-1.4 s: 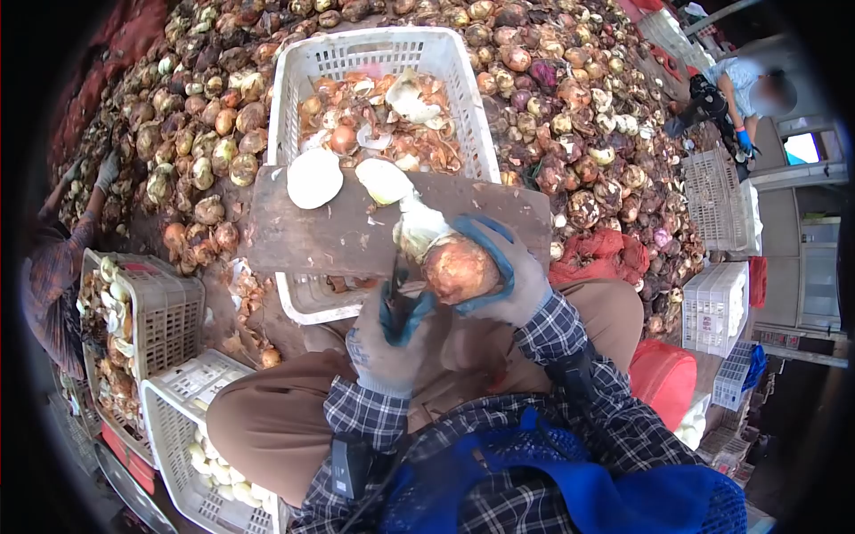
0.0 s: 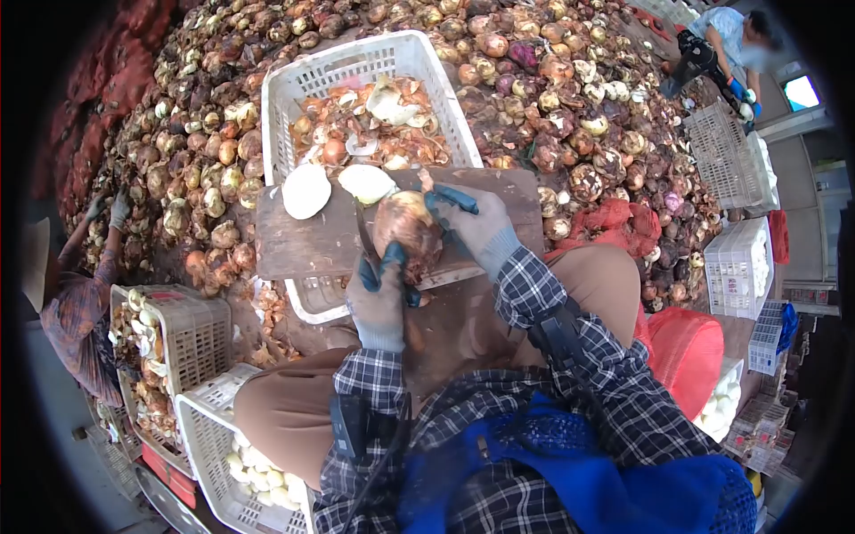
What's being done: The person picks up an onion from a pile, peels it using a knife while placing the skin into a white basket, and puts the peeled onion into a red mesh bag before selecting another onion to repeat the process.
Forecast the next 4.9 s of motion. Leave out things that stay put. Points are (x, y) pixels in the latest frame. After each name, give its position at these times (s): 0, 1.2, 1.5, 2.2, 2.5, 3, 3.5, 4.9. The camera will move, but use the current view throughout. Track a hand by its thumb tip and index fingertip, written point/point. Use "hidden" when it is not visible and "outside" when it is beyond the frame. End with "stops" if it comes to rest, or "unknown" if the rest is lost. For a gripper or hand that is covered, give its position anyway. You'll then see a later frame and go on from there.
knife with wooden handle: (373, 256) (399, 275) (410, 260) (432, 268) (433, 263) (431, 253) (418, 238) (390, 190)
large elongated onion: (407, 232) (459, 227) (457, 227) (446, 231) (444, 232) (439, 223) stops
left hand: (395, 257)/(394, 253) (416, 291)/(386, 253) (426, 291)/(408, 267) (453, 297)/(422, 266) (449, 292)/(421, 273) (454, 283)/(416, 266) (452, 281)/(415, 265) (404, 207)/(382, 194)
right hand: (432, 208)/(431, 193) (484, 218)/(469, 183) (485, 219)/(470, 184) (459, 227)/(458, 182) (453, 232)/(456, 186) (433, 207)/(438, 182) (417, 184)/(418, 188) (433, 249)/(427, 185)

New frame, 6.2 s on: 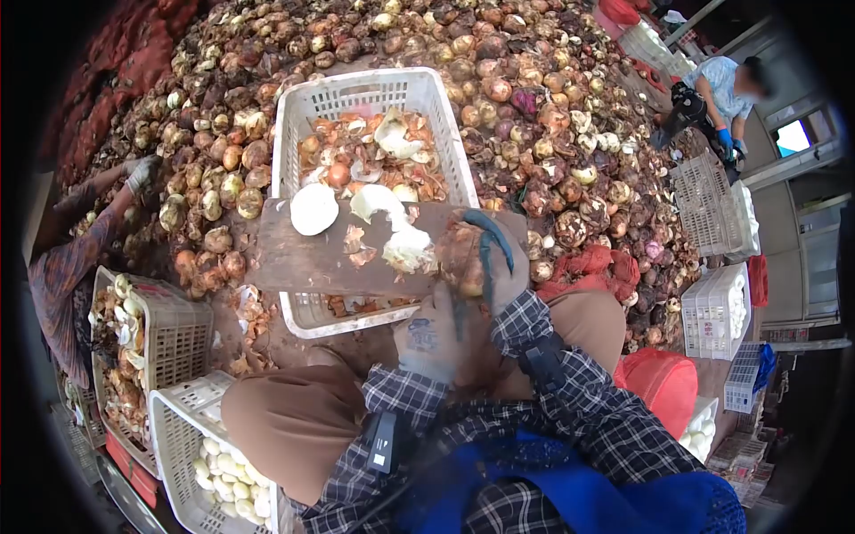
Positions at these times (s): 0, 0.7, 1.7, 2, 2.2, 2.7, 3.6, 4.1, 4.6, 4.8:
knife with wooden handle: (448, 283) (429, 286) (437, 287) (440, 285) (442, 288) (438, 273) (423, 259) (417, 257) stops
large elongated onion: (466, 258) (458, 259) (451, 257) (451, 256) (454, 259) (453, 253) (460, 241) (450, 268) (464, 250) (462, 245)
left hand: (464, 319)/(437, 282) (430, 303)/(420, 280) (449, 318)/(429, 296) (451, 311)/(427, 289) (454, 322)/(429, 299) (451, 308)/(425, 283) (434, 286)/(416, 278) (425, 282)/(412, 274) stops
right hand: (488, 243)/(479, 217) (479, 243)/(471, 216) (465, 241)/(467, 212) (467, 243)/(467, 214) (473, 240)/(468, 217) (463, 229)/(461, 214) (457, 205)/(447, 206) (442, 264)/(438, 225) (465, 273)/(470, 207) (465, 278)/(467, 207)

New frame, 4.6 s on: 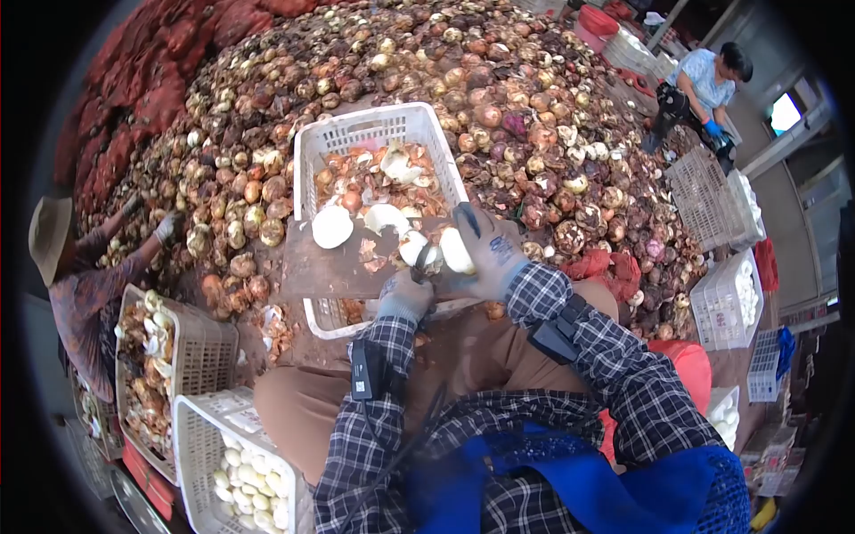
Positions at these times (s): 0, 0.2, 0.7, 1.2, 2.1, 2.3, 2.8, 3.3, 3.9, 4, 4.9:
knife with wooden handle: (421, 263) (420, 262) (411, 262) (427, 260) (427, 259) (413, 255) (378, 245) (382, 259) (353, 267) (352, 258) (355, 236)
large elongated onion: (458, 250) (457, 247) (481, 209) (479, 207) (477, 206) (472, 206) (468, 219) (459, 227) (401, 242) (415, 243) (427, 258)
left hand: (425, 282)/(417, 282) (427, 281)/(419, 283) (423, 279)/(422, 282) (417, 295)/(422, 271) (422, 288)/(423, 258) (403, 280)/(400, 247) (386, 275)/(380, 263) (377, 237)/(397, 239) (361, 257)/(368, 233) (374, 247)/(368, 228) (377, 245)/(360, 228)
right hand: (461, 270)/(460, 213) (463, 275)/(458, 213) (492, 210)/(474, 186) (482, 242)/(477, 168) (481, 233)/(477, 170) (479, 231)/(473, 174) (473, 244)/(464, 184) (496, 219)/(437, 199) (417, 247)/(424, 206) (409, 279)/(423, 208) (449, 270)/(416, 224)

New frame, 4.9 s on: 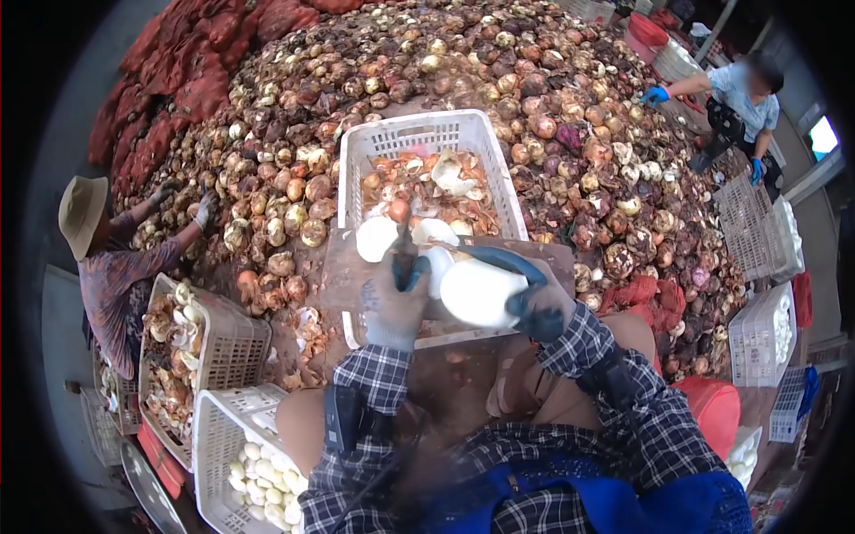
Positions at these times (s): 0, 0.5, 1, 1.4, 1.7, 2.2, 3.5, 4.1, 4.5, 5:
knife with wooden handle: (403, 256) (420, 251) (399, 308) (409, 320) (399, 280) (408, 268) (449, 291) (417, 287) (440, 306) (418, 286)
large elongated onion: (482, 294) (483, 273) (494, 274) (440, 289) (482, 273) (496, 261) (502, 260) (503, 275) (472, 291) (463, 288)
left hand: (427, 268)/(409, 248) (439, 274)/(437, 254) (404, 289)/(425, 289) (377, 276)/(401, 249) (442, 296)/(423, 276) (429, 281)/(410, 255) (434, 320)/(437, 265) (429, 311)/(427, 301) (439, 290)/(446, 274) (433, 285)/(437, 282)
right hand: (506, 312)/(471, 253) (501, 288)/(481, 241) (536, 249)/(472, 234) (460, 312)/(474, 215) (470, 298)/(477, 234) (518, 255)/(493, 229) (514, 278)/(504, 223) (532, 265)/(485, 241) (482, 305)/(467, 249) (470, 299)/(464, 259)

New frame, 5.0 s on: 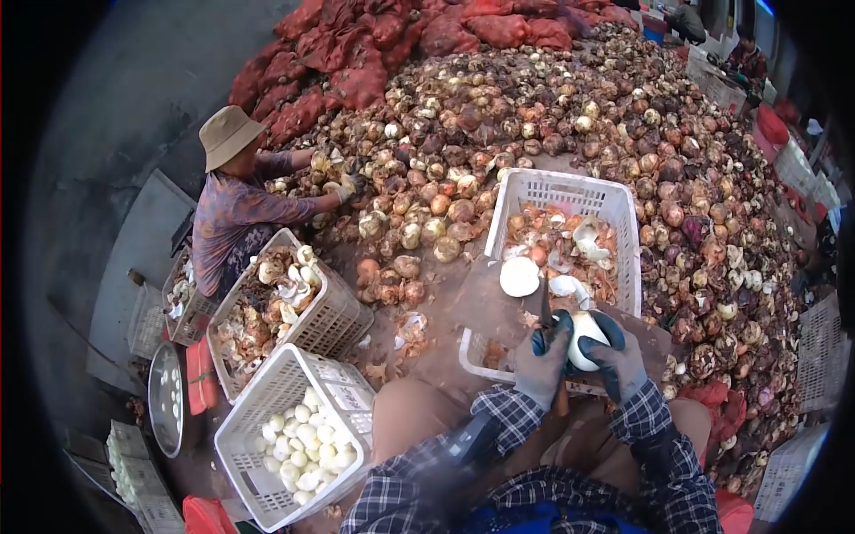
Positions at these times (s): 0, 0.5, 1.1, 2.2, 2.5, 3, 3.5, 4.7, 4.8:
knife with wooden handle: (548, 327) (588, 353) (540, 306) (561, 336) (557, 337) (550, 317) (566, 347) (541, 352) (534, 356)
large elongated onion: (584, 340) (619, 320) (626, 329) (616, 328) (614, 335) (629, 324) (629, 348) outside outside
left hand: (561, 330)/(563, 329) (574, 366)/(590, 327) (547, 340)/(547, 311) (557, 359)/(562, 331) (557, 356)/(556, 342) (556, 342)/(552, 328) (569, 366)/(577, 363) (564, 342)/(553, 351) (561, 338)/(550, 347)
right hand: (588, 351)/(590, 317) (648, 307)/(618, 292) (630, 341)/(625, 297) (594, 359)/(632, 285) (600, 368)/(625, 290) (626, 342)/(638, 281) (604, 373)/(643, 295) outside outside

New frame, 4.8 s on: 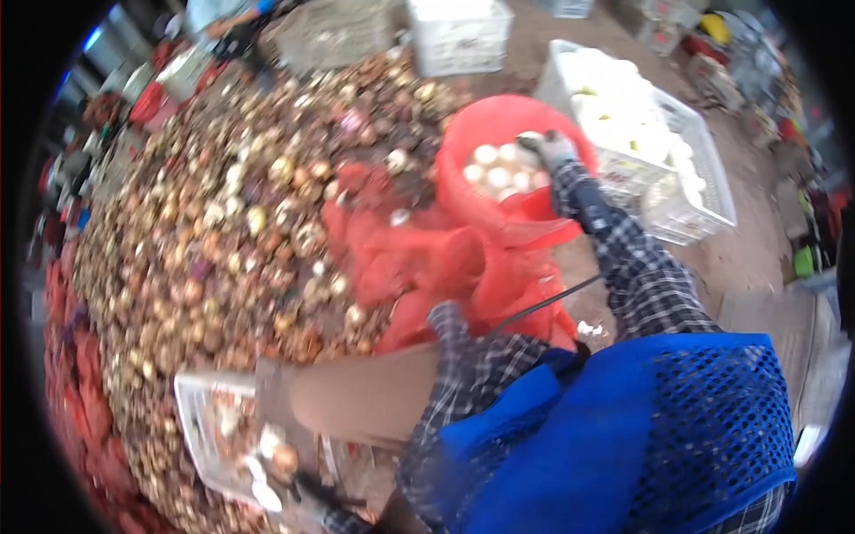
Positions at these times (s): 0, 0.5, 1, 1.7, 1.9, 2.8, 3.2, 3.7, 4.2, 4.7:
knife with wooden handle: (314, 491) (304, 493) (294, 491) (330, 517) (317, 509) (308, 496) (297, 490) (292, 486) (288, 481) (286, 471)
large mottled brown onion: (278, 250) (278, 250) (278, 250) (302, 241) (293, 249) (289, 268) (207, 327) (259, 410) (264, 467) (263, 428)
left hand: (292, 473)/(303, 477) (296, 477)/(303, 475) (292, 478)/(305, 477) (329, 507)/(335, 502) (321, 501)/(327, 496) (309, 482)/(305, 483) (293, 476)/(304, 478) (290, 478)/(295, 471) (293, 473)/(291, 471) (301, 461)/(295, 460)
right hand: (518, 141)/(546, 132) (346, 291)/(337, 271) (309, 269)/(315, 249) (307, 228)/(317, 217) (301, 241)/(308, 226) (301, 251)/(295, 257) (230, 326)/(220, 324) (264, 437)/(249, 406) (264, 430)/(258, 421) (249, 403)/(243, 386)

